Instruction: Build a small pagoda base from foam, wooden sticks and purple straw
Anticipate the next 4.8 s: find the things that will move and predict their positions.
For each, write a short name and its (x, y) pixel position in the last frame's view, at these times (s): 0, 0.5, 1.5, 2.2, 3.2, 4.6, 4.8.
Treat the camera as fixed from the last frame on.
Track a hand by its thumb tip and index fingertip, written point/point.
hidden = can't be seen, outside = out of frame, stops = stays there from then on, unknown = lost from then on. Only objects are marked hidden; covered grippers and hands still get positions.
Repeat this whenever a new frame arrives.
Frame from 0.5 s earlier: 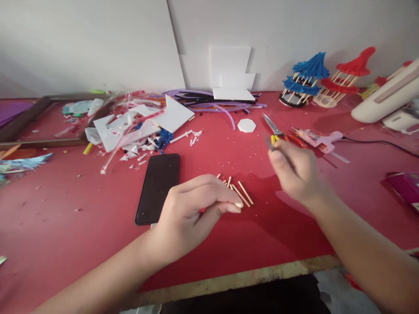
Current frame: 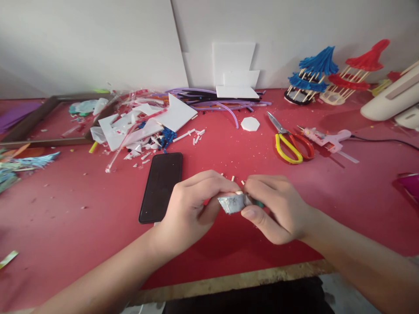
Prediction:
green and black utility knife: (252, 201) (253, 204) (294, 179) stops
bunch of short wooden sticks: (233, 180) (233, 180) (233, 180) hidden (163, 164) (206, 156) (211, 163)
left hand: (226, 193)/(240, 200) (229, 196)/(241, 200) (218, 179)/(213, 182) (211, 183)/(220, 187) (183, 150)/(186, 159) (193, 165)/(201, 157) (196, 163)/(204, 158)
right hand: (241, 212)/(261, 211) (241, 216)/(261, 214) (247, 191)/(254, 183) (248, 194)/(241, 190) (196, 218)/(205, 207) (230, 178)/(224, 168) (229, 197)/(224, 188)

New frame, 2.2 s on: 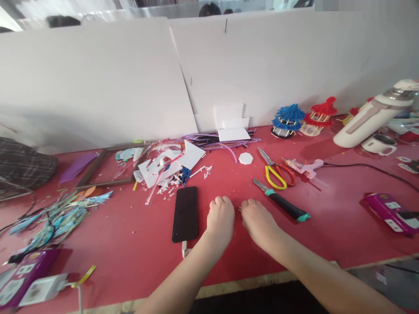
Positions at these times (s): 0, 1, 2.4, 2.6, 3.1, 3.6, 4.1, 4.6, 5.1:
bunch of short wooden sticks: hidden (200, 205) (220, 201) (223, 205) (229, 203) (230, 200) (233, 203) (235, 212) (236, 213)
left hand: (222, 208)/(229, 211) (202, 187)/(205, 194) (208, 196)/(214, 190) (211, 194)/(216, 191) (226, 193)/(230, 194) (229, 195)/(232, 195) (238, 201)/(241, 205) (240, 206)/(243, 212) (239, 206)/(244, 212)
right hand: (250, 215)/(245, 212) (213, 236)/(219, 227) (235, 206)/(230, 200) (235, 219)/(231, 213) (237, 213)/(243, 207) (241, 210)/(234, 204) (243, 217)/(230, 194) (243, 228)/(228, 204) (240, 231)/(228, 203)

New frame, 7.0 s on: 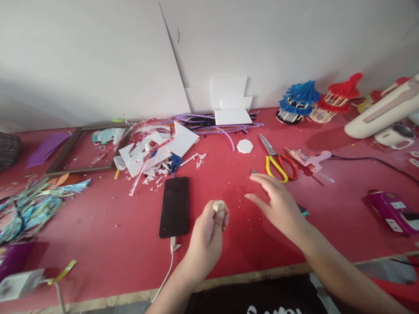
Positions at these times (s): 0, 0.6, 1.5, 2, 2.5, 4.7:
green and black utility knife: (301, 208) (306, 202) (321, 204) stops
bunch of short wooden sticks: (219, 208) (220, 188) (221, 168) (211, 170) stops
yellow and red scissors: (278, 161) (278, 161) (276, 152) (287, 135) stops
white foam octagon: (245, 147) (245, 147) (245, 147) (245, 145) (247, 158) (211, 193)
pink hot glue gun: (310, 160) (310, 160) (310, 160) (310, 160) (307, 160) (230, 215)
left hand: (220, 212)/(224, 224) (210, 176)/(211, 179) (223, 167)/(218, 164) (248, 151)/(246, 143) (243, 162)/(243, 158) (214, 187)/(216, 176)
right hand: (250, 195)/(250, 179) (306, 205)/(300, 198) (280, 160)/(285, 157) (294, 134)/(295, 132) (319, 159)/(309, 154) (259, 193)/(257, 192)

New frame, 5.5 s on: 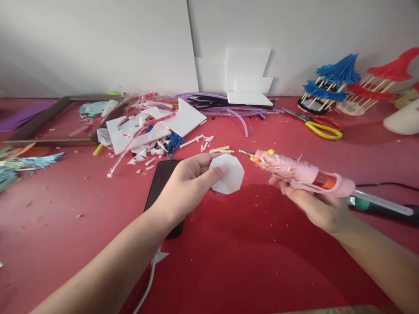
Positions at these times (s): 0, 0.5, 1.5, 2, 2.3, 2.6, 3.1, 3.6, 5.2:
white foam octagon: (227, 174) (235, 191) stops
pink hot glue gun: (302, 173) (300, 172) (296, 170) (292, 177) (289, 183) (290, 185) (294, 189) (298, 181) (301, 184)
small white foam strip: hidden hidden (216, 139) (238, 154) (237, 153) (236, 152) (238, 146) (240, 147) (242, 148)
left hand: (229, 165)/(232, 157) (237, 188)/(237, 188) (213, 145)/(212, 144) (240, 155)/(242, 163) (240, 151)/(238, 157) (235, 150)/(233, 160) (232, 147)/(230, 156) (232, 152)/(234, 154) (233, 155)/(238, 151)

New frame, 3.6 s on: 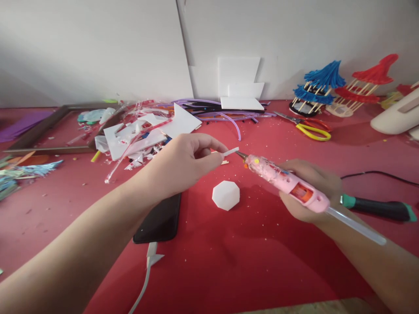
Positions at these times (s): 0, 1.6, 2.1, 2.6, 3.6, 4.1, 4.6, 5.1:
white foam octagon: (226, 194) (226, 194) (226, 194) (226, 194) (226, 194) (229, 199) (231, 204) (231, 207)
pink hot glue gun: (285, 182) (285, 186) (290, 181) (305, 170) (305, 132) (282, 150) (294, 145) (299, 146)
left hand: (222, 157)/(225, 159) (222, 160)/(228, 156) (223, 163)/(230, 158) (221, 157)/(227, 154) (218, 174)/(206, 163) (231, 207)/(226, 191) (227, 205)/(234, 192) (230, 203)/(234, 192)
right hand: (284, 179)/(281, 178) (283, 184)/(278, 177) (283, 183)/(279, 181) (288, 178)/(285, 175) (304, 148)/(297, 144) (280, 164)/(276, 158) (296, 153)/(305, 161) (228, 135)/(222, 138)

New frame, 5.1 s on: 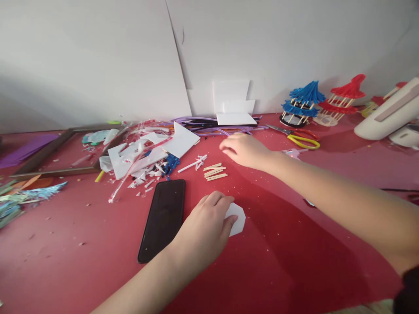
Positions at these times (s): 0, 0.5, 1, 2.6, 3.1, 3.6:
white foam octagon: (233, 219) (229, 220) (236, 217) (241, 218) stops
left hand: (232, 215)/(235, 204) (235, 226)/(235, 206) (235, 234)/(239, 207) (237, 232)/(249, 228) stops
right hand: (226, 150)/(221, 152) (201, 142)/(197, 145) (207, 141)/(204, 142) (256, 211)/(252, 211) stops

